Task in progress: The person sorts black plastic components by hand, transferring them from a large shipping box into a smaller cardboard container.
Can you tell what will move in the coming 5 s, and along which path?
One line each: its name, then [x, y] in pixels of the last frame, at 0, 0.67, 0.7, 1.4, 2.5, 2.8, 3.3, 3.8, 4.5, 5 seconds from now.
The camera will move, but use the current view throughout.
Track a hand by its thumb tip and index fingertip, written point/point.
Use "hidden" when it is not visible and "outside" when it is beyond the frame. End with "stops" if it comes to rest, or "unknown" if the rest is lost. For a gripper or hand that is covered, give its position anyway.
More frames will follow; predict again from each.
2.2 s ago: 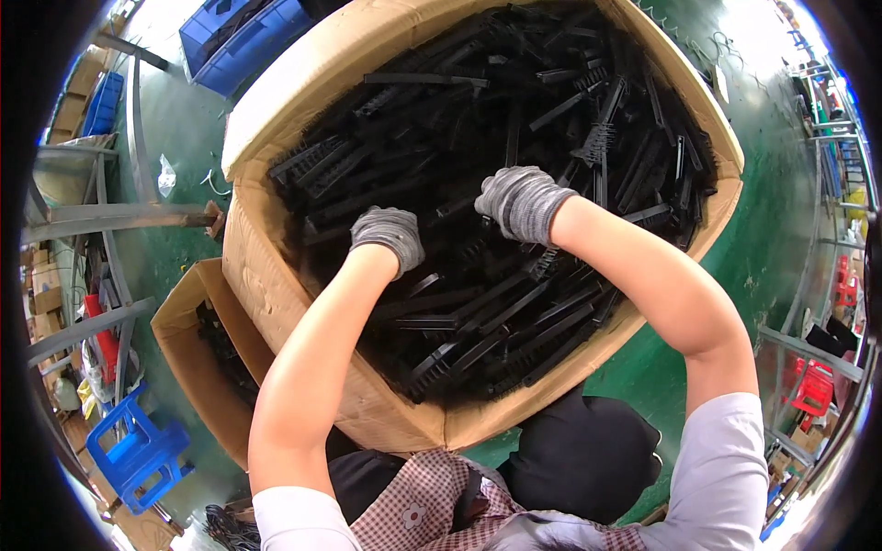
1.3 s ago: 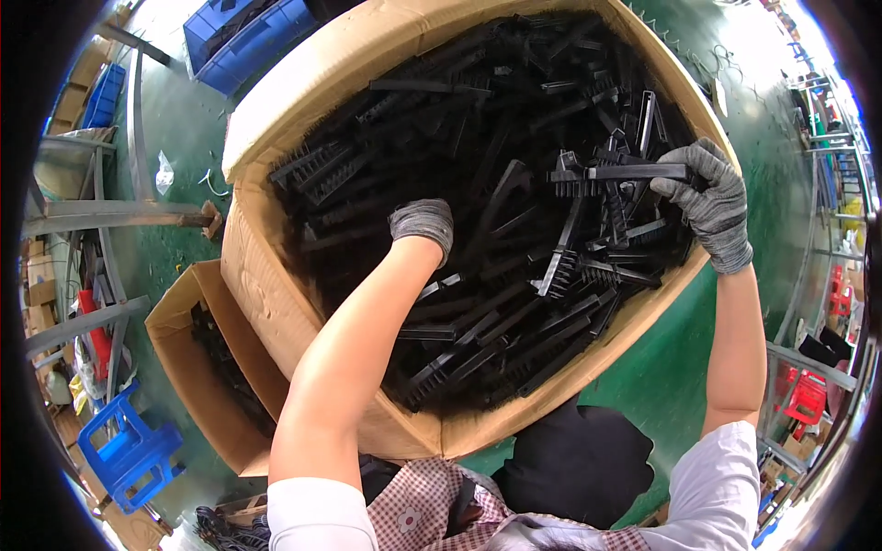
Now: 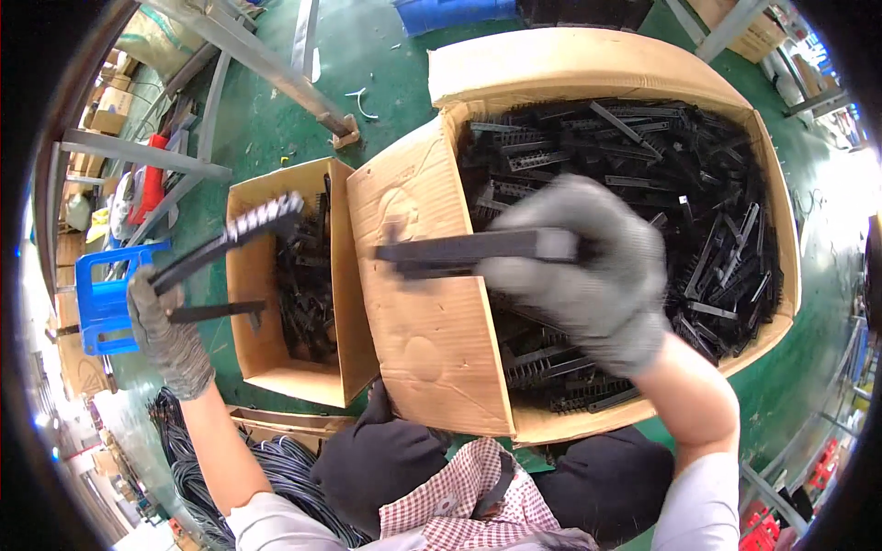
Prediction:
bunch of black plastic brushes: hidden hidden hidden [575, 135] [580, 126] [256, 227] hidden hidden hidden hidden
bunch of black plastic brushes: hidden hidden hidden hidden [766, 233] [586, 237] hidden hidden hidden hidden
bunch of black plastic brushes: hidden hidden hidden hidden hidden hidden [731, 278] [727, 287] [736, 289] [763, 293]
left hand: [143, 284]/[144, 269] [525, 237]/[532, 219] [567, 243]/[575, 224] [581, 142]/[572, 132] [582, 76]/[568, 78] [203, 203]/[215, 192] [199, 254]/[190, 239] [623, 267]/[616, 250] [671, 233]/[667, 224] [677, 246]/[663, 229]
right hand: [492, 272]/[523, 242] [649, 252]/[660, 232] [679, 226]/[693, 205] [626, 184]/[627, 174] [809, 230]/[796, 219] [667, 165]/[650, 162] [377, 233]/[401, 201] [757, 267]/[761, 269] [761, 265]/[758, 260] [746, 200]/[761, 210]

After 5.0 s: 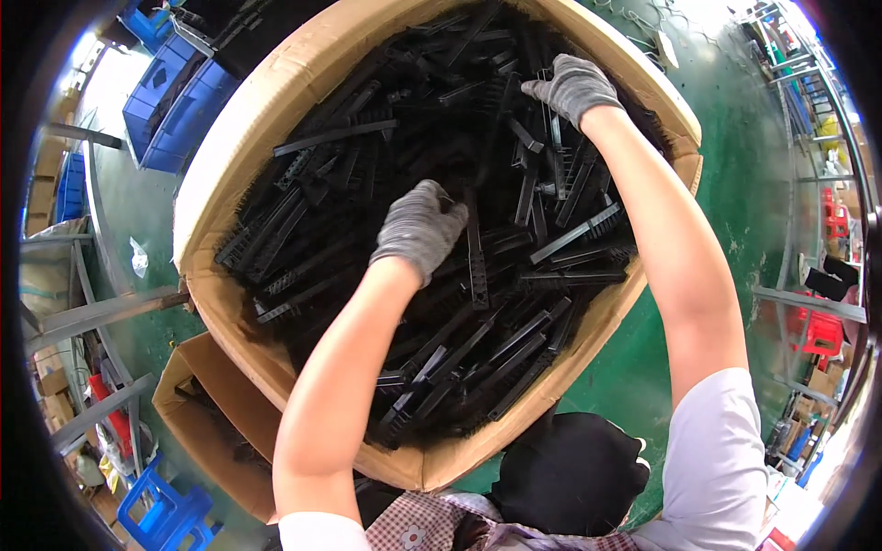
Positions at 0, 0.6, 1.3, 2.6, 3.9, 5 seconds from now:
bunch of black plastic brushes: [413, 242] [420, 268] [200, 516] hidden hidden hidden
bunch of black plastic brushes: [584, 203] [640, 187] [169, 482] hidden hidden hidden
bunch of black plastic brushes: hidden hidden hidden [404, 212] [159, 394] hidden
left hand: [460, 210]/[437, 202] [439, 226]/[418, 216] [180, 511]/[182, 514] [408, 236]/[379, 210] [160, 418]/[156, 406] [350, 318]/[359, 302]
right hand: [525, 81]/[559, 72] [665, 131]/[638, 120] [183, 455]/[176, 428] [524, 166]/[513, 147] [265, 327]/[276, 279] [501, 175]/[484, 167]

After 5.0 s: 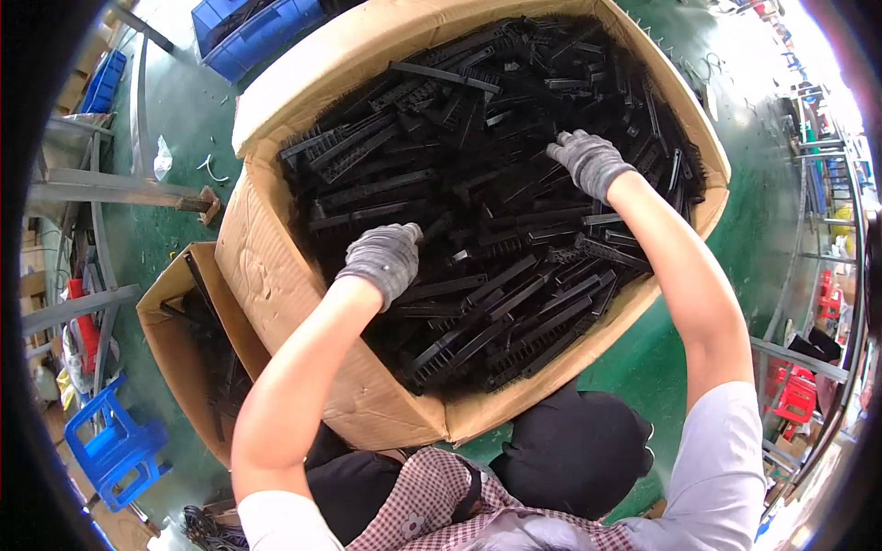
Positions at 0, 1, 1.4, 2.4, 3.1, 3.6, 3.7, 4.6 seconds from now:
bunch of black plastic brushes: hidden hidden [441, 261] [257, 247] [177, 426] hidden hidden hidden
bunch of black plastic brushes: hidden hidden hidden [522, 136] [193, 377] hidden hidden hidden
left hand: [403, 249]/[412, 238] [432, 285]/[426, 246] [427, 286]/[421, 257] [198, 234]/[222, 217] [176, 432]/[155, 422] [337, 262]/[341, 249] [388, 232]/[395, 219] [400, 239]/[405, 228]
right hand: [568, 159]/[553, 150] [533, 155]/[540, 153] [561, 169]/[558, 164] [542, 190]/[534, 195] [221, 426]/[230, 387] [468, 296]/[471, 289] [490, 214]/[488, 207] [515, 166]/[512, 165]

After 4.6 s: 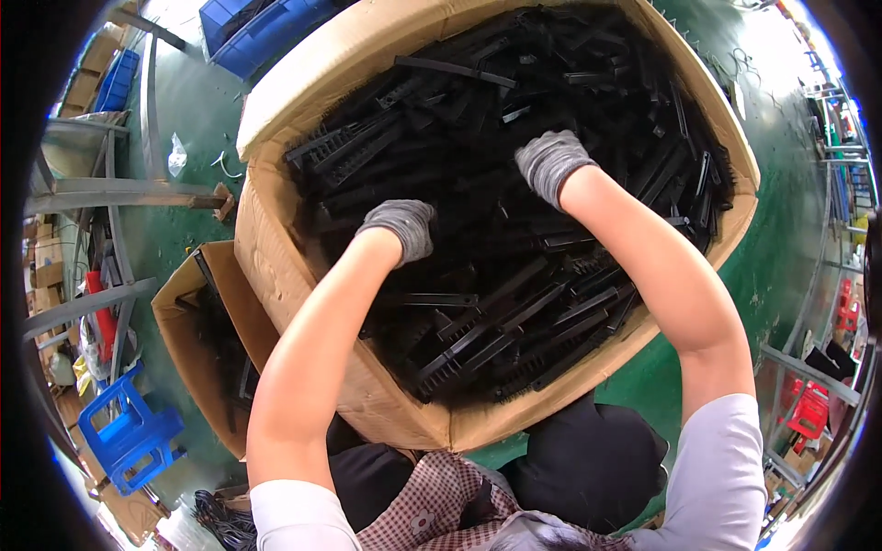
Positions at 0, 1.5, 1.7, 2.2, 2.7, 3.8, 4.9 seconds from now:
bunch of black plastic brushes: hidden [225, 275] [181, 363] hidden hidden hidden hidden
bunch of black plastic brushes: hidden [540, 152] [397, 250] hidden hidden hidden hidden
left hand: [416, 241]/[422, 229] [162, 276]/[174, 244] [142, 382]/[147, 351] [215, 434]/[193, 409] [403, 222]/[410, 208] [424, 204]/[423, 197] [151, 404]/[155, 410]
right hand: [538, 166]/[535, 165] [537, 180]/[546, 212] [406, 289]/[426, 293] [222, 410]/[227, 379] [527, 244]/[539, 235] [659, 190]/[643, 180] [220, 266]/[227, 240]

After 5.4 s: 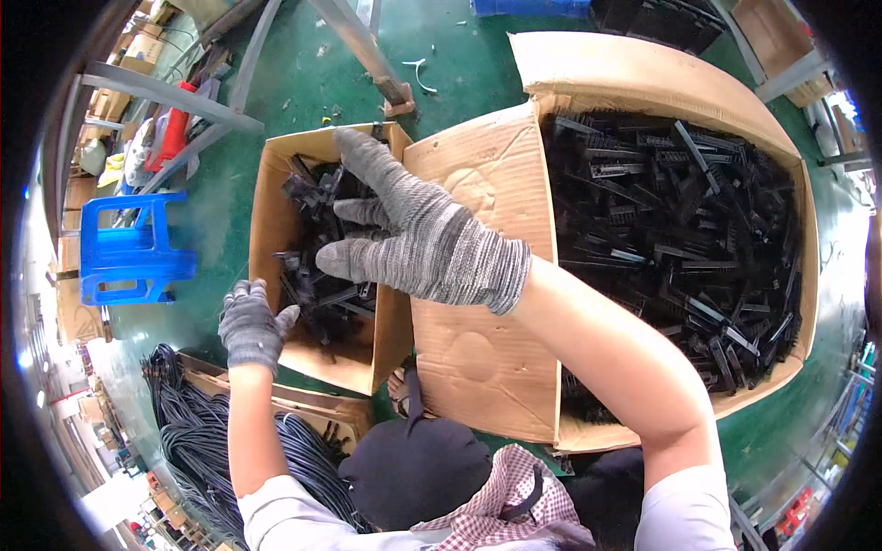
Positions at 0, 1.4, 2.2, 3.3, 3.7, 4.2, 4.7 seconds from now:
bunch of black plastic brushes: hidden hidden [636, 281] [340, 189] [269, 279] hidden hidden
bunch of black plastic brushes: hidden hidden hidden [773, 353] [470, 212] hidden hidden
left hand: [271, 289]/[255, 279] [414, 353]/[414, 350] [596, 312]/[593, 282] [345, 174]/[347, 169] [270, 259]/[264, 250] [311, 234]/[305, 208] [601, 292]/[606, 277]
right hand: [338, 245]/[344, 152] [497, 349]/[498, 334] [730, 362]/[736, 330] [797, 336]/[806, 316] [498, 205]/[509, 179] [524, 399]/[521, 376] [735, 332]/[735, 325]

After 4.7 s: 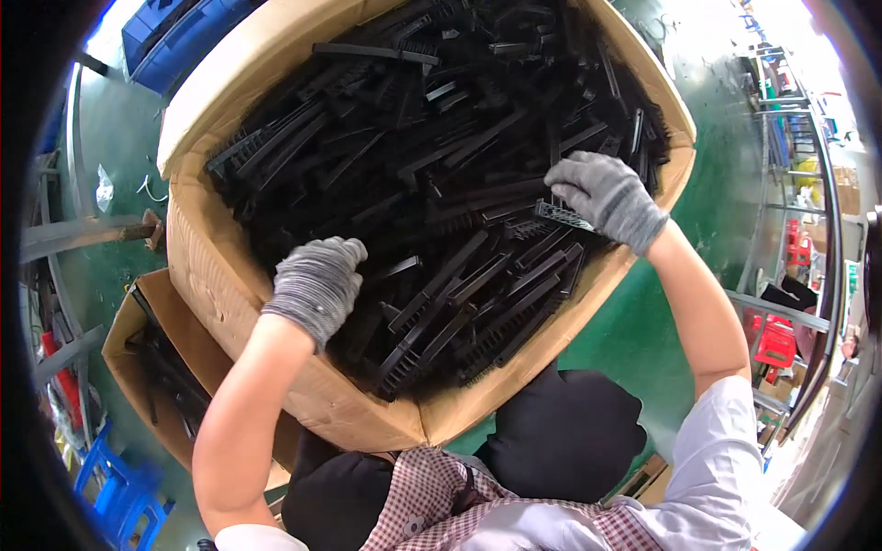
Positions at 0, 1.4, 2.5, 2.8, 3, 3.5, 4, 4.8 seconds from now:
bunch of black plastic brushes: hidden [402, 278] [227, 288] [181, 367] [138, 463] hidden hidden hidden
bunch of black plastic brushes: hidden hidden [480, 114] [364, 200] [231, 359] hidden hidden hidden
left hand: [356, 276]/[355, 254] [408, 288]/[387, 272] [155, 300]/[166, 284] [151, 407]/[135, 405] [133, 497]/[131, 493] [254, 473]/[225, 456] [340, 266]/[345, 248] [404, 248]/[424, 234]
right hand: [560, 187]/[556, 178] [526, 221]/[506, 196] [518, 137]/[503, 163] [404, 248]/[410, 248] [275, 400]/[299, 388] [302, 472]/[304, 448] [500, 351]/[500, 337] [486, 211]/[483, 196]

